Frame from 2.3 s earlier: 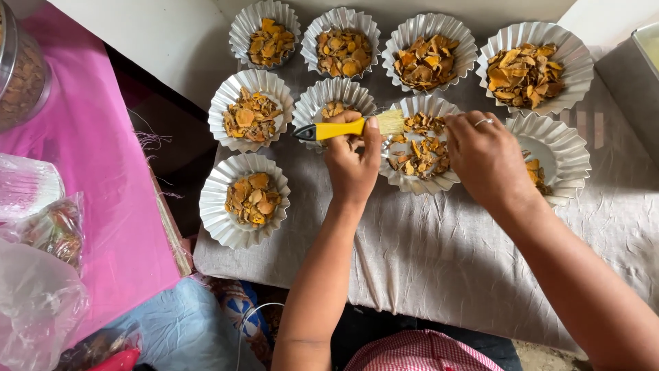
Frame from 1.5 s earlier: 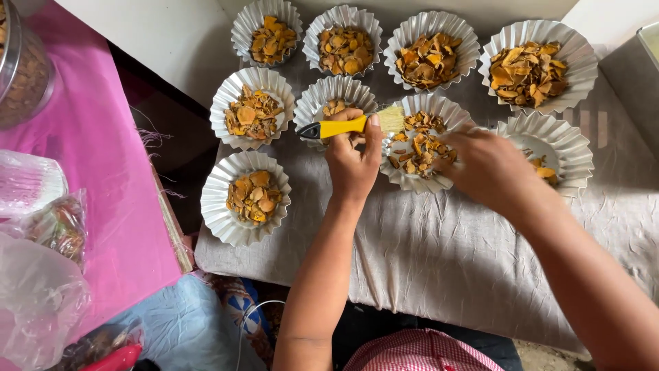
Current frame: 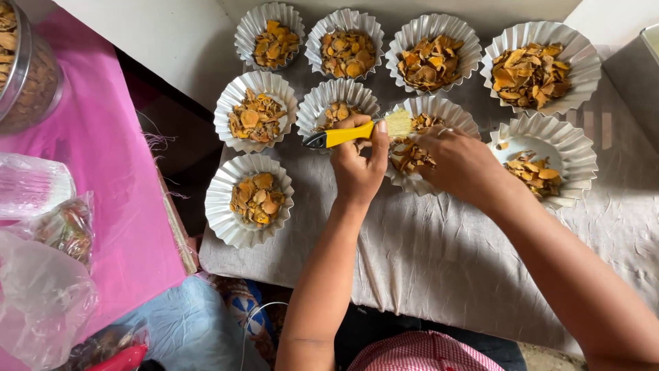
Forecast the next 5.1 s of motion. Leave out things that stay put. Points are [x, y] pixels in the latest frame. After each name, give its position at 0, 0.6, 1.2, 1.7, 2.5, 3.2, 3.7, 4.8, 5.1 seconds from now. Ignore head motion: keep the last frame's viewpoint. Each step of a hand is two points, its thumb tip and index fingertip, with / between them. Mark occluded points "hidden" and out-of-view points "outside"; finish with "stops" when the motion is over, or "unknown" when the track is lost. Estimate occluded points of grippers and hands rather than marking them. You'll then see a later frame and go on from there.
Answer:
left hand: [380, 128]/[367, 119] [399, 135]/[387, 126] [384, 129]/[372, 121] [385, 126]/[372, 119] [387, 132]/[376, 125] [393, 134]/[380, 125] [394, 133]/[381, 126] [379, 129]/[368, 122] [385, 130]/[372, 123]
right hand: [418, 171]/[416, 149] [442, 132]/[442, 126] [504, 151]/[503, 135] [419, 156]/[420, 155] [536, 174]/[530, 166] [426, 169]/[426, 163] [420, 160]/[424, 151] [419, 175]/[414, 142] [419, 157]/[425, 155]

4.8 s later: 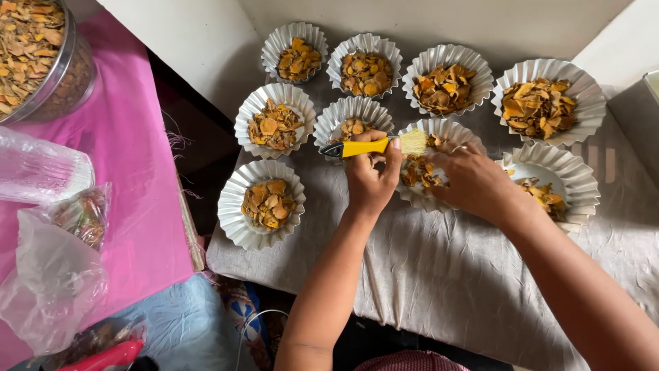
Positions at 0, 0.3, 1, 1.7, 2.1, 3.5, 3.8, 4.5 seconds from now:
right hand: [428, 191]/[425, 160] [429, 175]/[435, 173] [496, 175]/[490, 174] [426, 179]/[429, 165] [440, 165]/[439, 155] [531, 192]/[541, 195] [442, 204]/[444, 187] [430, 168]/[433, 155]

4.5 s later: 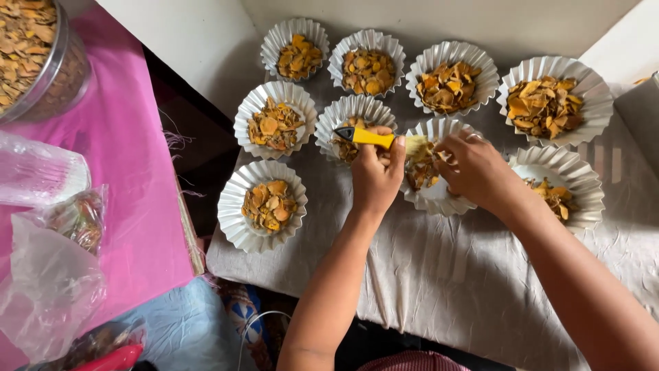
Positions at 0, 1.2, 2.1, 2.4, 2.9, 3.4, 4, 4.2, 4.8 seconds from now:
pinch of dried turmeric slices: hidden hidden hidden hidden hidden hidden [457, 153] [451, 148] [533, 189]
left hand: [401, 142]/[390, 134] [402, 139]/[389, 131] [395, 141]/[384, 132] [408, 145]/[398, 135] [403, 138]/[390, 125] [391, 139]/[373, 123] [405, 145]/[398, 134] [395, 137]/[388, 127] [406, 142]/[397, 132]
right hand: [435, 168]/[438, 155] [431, 169]/[435, 159] [545, 176]/[536, 157] [542, 178]/[548, 167] [448, 181]/[447, 178] [413, 174]/[423, 170] [455, 145]/[452, 139] [456, 147]/[452, 143] [549, 198]/[536, 185]

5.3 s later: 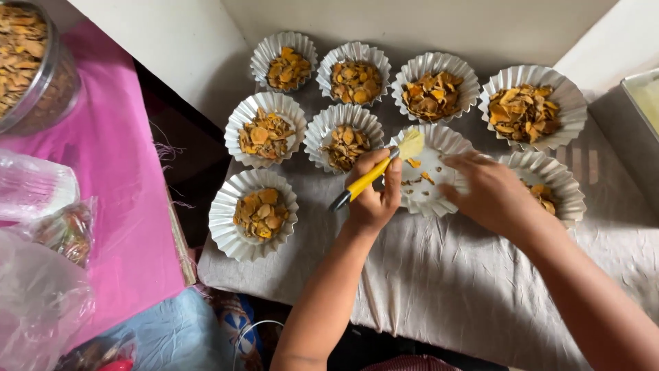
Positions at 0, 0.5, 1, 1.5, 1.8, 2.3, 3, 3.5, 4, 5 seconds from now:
yellow-handled brush: [375, 172] [368, 155] [366, 153] [368, 153] [364, 152] [368, 155] [371, 154] [369, 153] [367, 155] [363, 154]
left hand: [396, 165]/[385, 153] [388, 151]/[378, 137] [387, 150]/[377, 139] [388, 150]/[377, 138] [383, 149]/[372, 137] [389, 153]/[380, 142] [391, 154]/[384, 143] [387, 150]/[377, 139] [386, 152]/[376, 141] [380, 153]/[374, 143]
right hand: [438, 187]/[444, 155] [419, 163]/[420, 159] [425, 202]/[428, 186] [403, 193]/[407, 176] [406, 188]/[411, 185] [442, 150]/[440, 148] [492, 179]/[494, 167] [414, 184]/[412, 173] [400, 184]/[401, 183] [525, 195]/[518, 181]

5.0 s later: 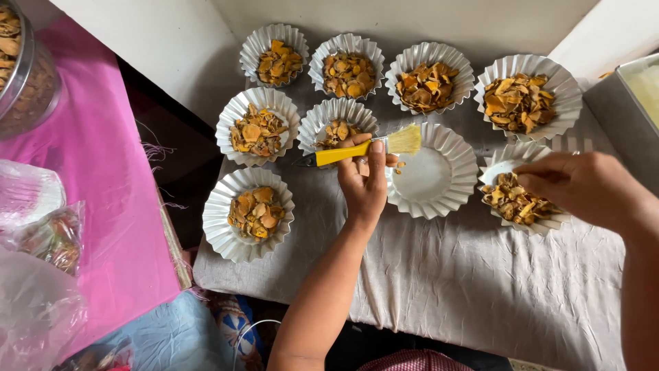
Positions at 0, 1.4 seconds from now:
left hand: [378, 148]/[372, 139] [389, 156]/[383, 146]
right hand: [525, 187]/[517, 173] [447, 144]/[444, 149]

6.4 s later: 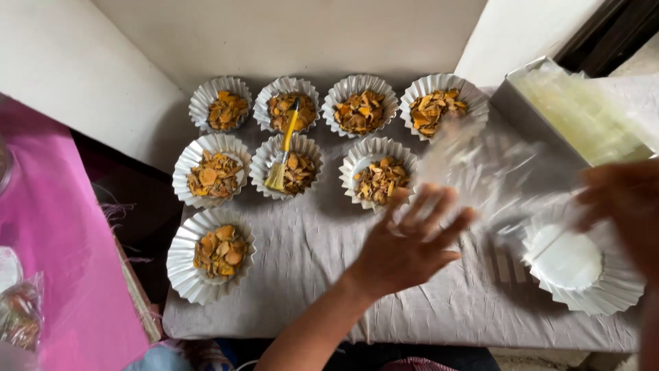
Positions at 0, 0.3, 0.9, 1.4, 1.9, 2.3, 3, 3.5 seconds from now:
fluted metal tin: [379, 174] [379, 174] [379, 174] [379, 174] [379, 174] [379, 174] [378, 186] [377, 199]
small clear plastic bag: hidden [478, 231] [456, 227] [449, 235] [429, 253] [433, 218] [437, 174] [432, 178]
left hand: [454, 234]/[462, 203] [447, 228]/[449, 198] [421, 248]/[431, 232] [420, 262]/[420, 248] [404, 267]/[417, 254] [407, 237]/[420, 201] [375, 227]/[380, 215] [360, 214]/[373, 193]

